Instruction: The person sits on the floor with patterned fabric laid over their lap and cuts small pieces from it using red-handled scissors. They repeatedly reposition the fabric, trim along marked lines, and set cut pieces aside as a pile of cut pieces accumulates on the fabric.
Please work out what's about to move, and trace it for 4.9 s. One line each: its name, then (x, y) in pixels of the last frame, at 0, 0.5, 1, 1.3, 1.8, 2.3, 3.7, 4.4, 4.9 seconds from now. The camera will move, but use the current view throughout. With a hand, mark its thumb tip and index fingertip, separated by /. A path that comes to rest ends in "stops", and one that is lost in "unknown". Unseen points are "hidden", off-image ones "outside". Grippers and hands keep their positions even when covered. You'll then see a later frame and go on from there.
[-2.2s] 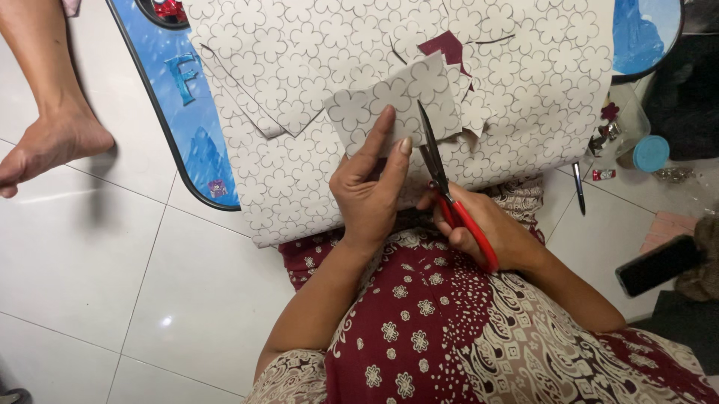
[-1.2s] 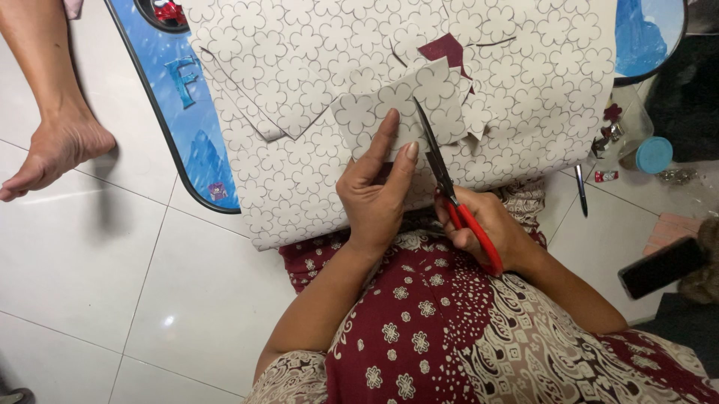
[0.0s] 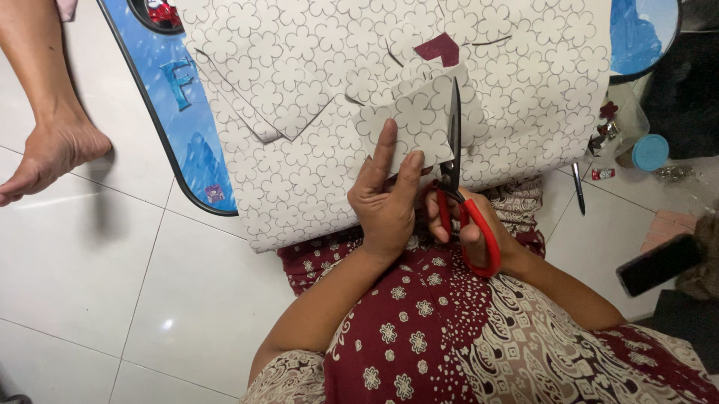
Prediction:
red-handled scissors: (453, 180) (449, 189) (457, 181) (456, 181) (456, 182) (459, 178) (429, 203) (433, 193) (438, 193)
flower-patterned fabric piece: (413, 126) (404, 129) (426, 142) (423, 142) (419, 142) (429, 148) (356, 97) (403, 114) (406, 112)
left hand: (418, 161)/(392, 123) (398, 156)/(378, 121) (419, 166)/(406, 136) (417, 166)/(402, 134) (409, 159)/(397, 129) (420, 169)/(410, 136) (363, 136)/(341, 104) (401, 152)/(382, 112) (404, 150)/(383, 109)
right hand: (479, 235)/(435, 215) (472, 241)/(447, 224) (484, 235)/(433, 206) (486, 233)/(441, 214) (481, 233)/(453, 218) (485, 231)/(429, 197) (447, 248)/(417, 219) (453, 238)/(424, 217) (456, 242)/(441, 226)

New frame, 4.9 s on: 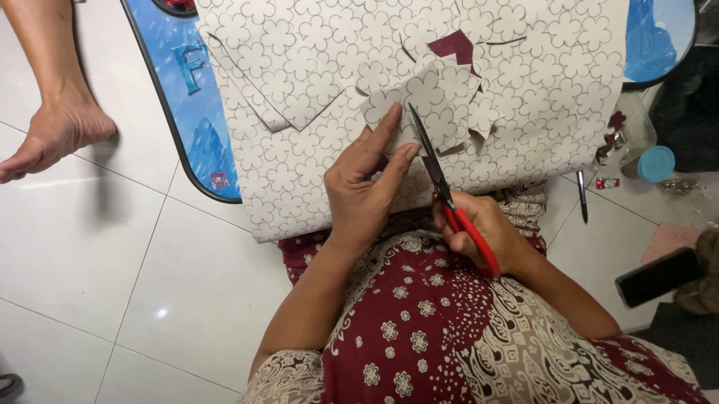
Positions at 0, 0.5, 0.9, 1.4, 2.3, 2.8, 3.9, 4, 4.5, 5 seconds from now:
red-handled scissors: (445, 195) (446, 188) (452, 187) (451, 193) (458, 189) (461, 195) (458, 180) (452, 180) (519, 170) (495, 181)
flower-patterned fabric piece: (418, 112) (422, 123) (432, 134) (427, 140) (440, 152) (446, 169) (441, 162) (429, 160) (448, 118) (437, 99)
maroon fabric scrap: (455, 45) (455, 45) (455, 45) (455, 45) (455, 45) (455, 45) (455, 45) (455, 45) (455, 45) (478, 47)
left hand: (414, 150)/(395, 108) (421, 155)/(407, 116) (429, 163)/(409, 118) (409, 156)/(398, 119) (432, 174)/(423, 139) (432, 170)/(431, 140) (425, 159)/(417, 124) (413, 151)/(406, 119) (455, 145)/(427, 74) (433, 124)/(416, 70)
right hand: (461, 244)/(445, 229) (467, 237)/(431, 216) (479, 241)/(434, 218) (468, 243)/(452, 229) (484, 241)/(448, 219) (478, 250)/(439, 217) (477, 225)/(437, 218) (470, 220)/(439, 219) (541, 235)/(478, 208) (508, 236)/(468, 211)

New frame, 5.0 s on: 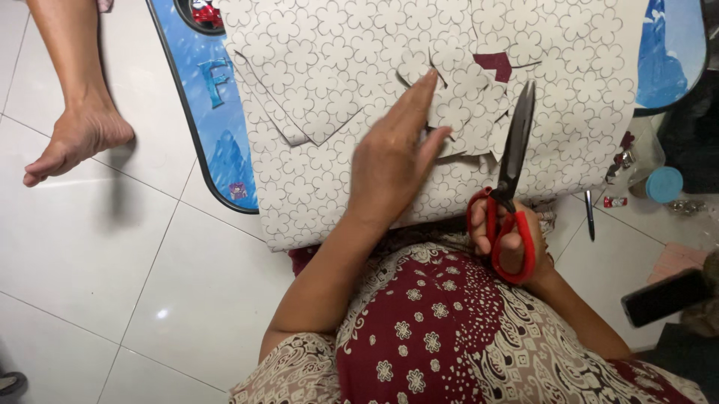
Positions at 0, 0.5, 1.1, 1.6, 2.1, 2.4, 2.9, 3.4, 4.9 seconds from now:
red-handled scissors: (506, 191) (450, 204) (430, 215) (432, 219) (478, 182) (477, 186) (456, 197) stops
flower-patterned fabric piece: (303, 90) (302, 80) (304, 87) (356, 85) (426, 124) (411, 120) stops
left hand: (447, 134)/(432, 83) (328, 86)/(240, 26) (293, 108)/(243, 75) (366, 116)/(336, 82) (438, 170)/(438, 137) (424, 160)/(409, 123) (433, 161)/(407, 119) stops
right hand: (518, 244)/(477, 219) (461, 251)/(445, 237) (441, 252)/(435, 248) (455, 264)/(423, 242) (495, 227)/(446, 196) (488, 234)/(445, 201) (469, 245)/(435, 208) (480, 247)/(439, 217) (475, 246)/(454, 230)

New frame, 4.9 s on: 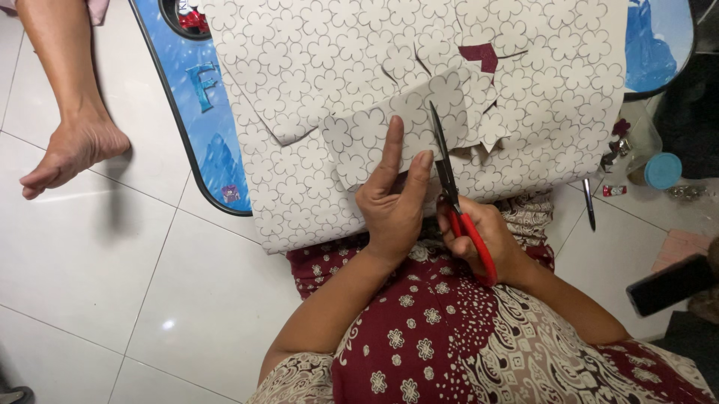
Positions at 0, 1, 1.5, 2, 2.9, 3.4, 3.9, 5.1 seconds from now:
red-handled scissors: (452, 195) (469, 189) (470, 189) (451, 187) (448, 199) (450, 198) (448, 196) (463, 188)
flower-patterned fabric piece: (393, 130) (426, 151) (418, 152) (371, 147) (400, 123) (407, 126) (402, 120) (432, 152)
left hand: (426, 162)/(399, 122) (446, 188)/(434, 146) (449, 184)/(434, 142) (398, 160)/(378, 123) (416, 158)/(393, 128) (421, 164)/(399, 126) (419, 161)/(394, 124) (430, 176)/(420, 145)
right hand: (466, 247)/(447, 231) (491, 238)/(446, 210) (487, 235)/(455, 220) (460, 229)/(444, 226) (464, 244)/(429, 220) (466, 246)/(438, 227) (459, 243)/(449, 232) (485, 240)/(440, 205)

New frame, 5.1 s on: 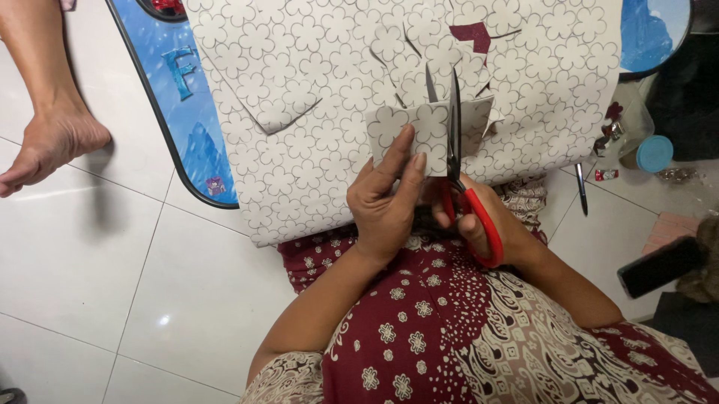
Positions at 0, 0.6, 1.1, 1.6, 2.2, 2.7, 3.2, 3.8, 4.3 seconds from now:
red-handled scissors: (454, 174) (458, 173) (449, 162) (430, 193) (435, 186) (436, 187) (439, 181) stops
flower-patterned fabric piece: (421, 137) (420, 135) (407, 129) (361, 88) (396, 101) (394, 103) (416, 121) stops
left hand: (419, 162)/(408, 130) (425, 165)/(412, 128) (412, 155)/(404, 124) (371, 129)/(350, 98) (405, 142)/(385, 102) (402, 139)/(388, 99) (415, 154)/(398, 116) (417, 148)/(399, 104) (408, 146)/(388, 106)
right hand: (476, 227)/(430, 193) (474, 222)/(438, 209) (456, 201)/(434, 205) (443, 239)/(415, 215) (447, 232)/(431, 214) (448, 234)/(445, 222) (464, 231)/(421, 206) (466, 233)/(440, 219) (456, 230)/(445, 219)

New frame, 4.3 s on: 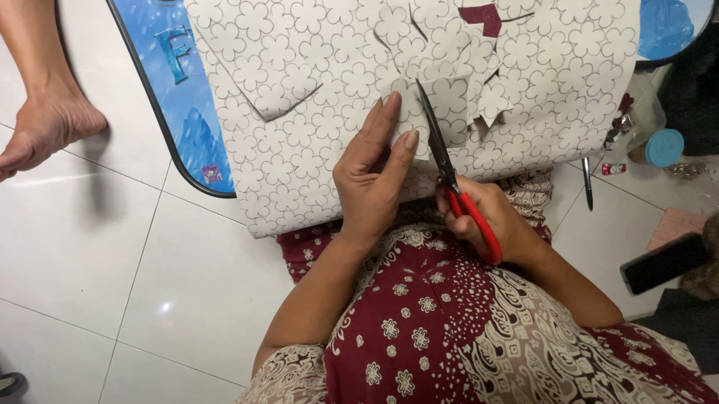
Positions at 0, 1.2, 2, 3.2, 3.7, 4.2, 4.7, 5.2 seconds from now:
red-handled scissors: (447, 174) (461, 170) (470, 161) (432, 188) (434, 188) (446, 171) stops
flower-patterned fabric piece: (422, 117) (440, 136) (441, 104) (441, 104) (441, 104) hidden hidden hidden
flower-patterned fabric piece: (265, 71) (265, 71) (265, 71) (336, 85) (347, 64) (397, 92) (395, 98) (394, 97)
left hand: (413, 139)/(394, 98) (438, 157)/(430, 121) (387, 96)/(360, 49) (334, 101)/(271, 26) (352, 108)/(325, 71) (413, 133)/(400, 93) (422, 140)/(404, 94) (421, 139)/(399, 97)
right hand: (460, 225)/(448, 213) (474, 220)/(441, 206) (481, 205)/(446, 199) (443, 213)/(431, 224) (459, 232)/(421, 221) (460, 220)/(423, 195) (455, 220)/(433, 200) (453, 218)/(442, 212)

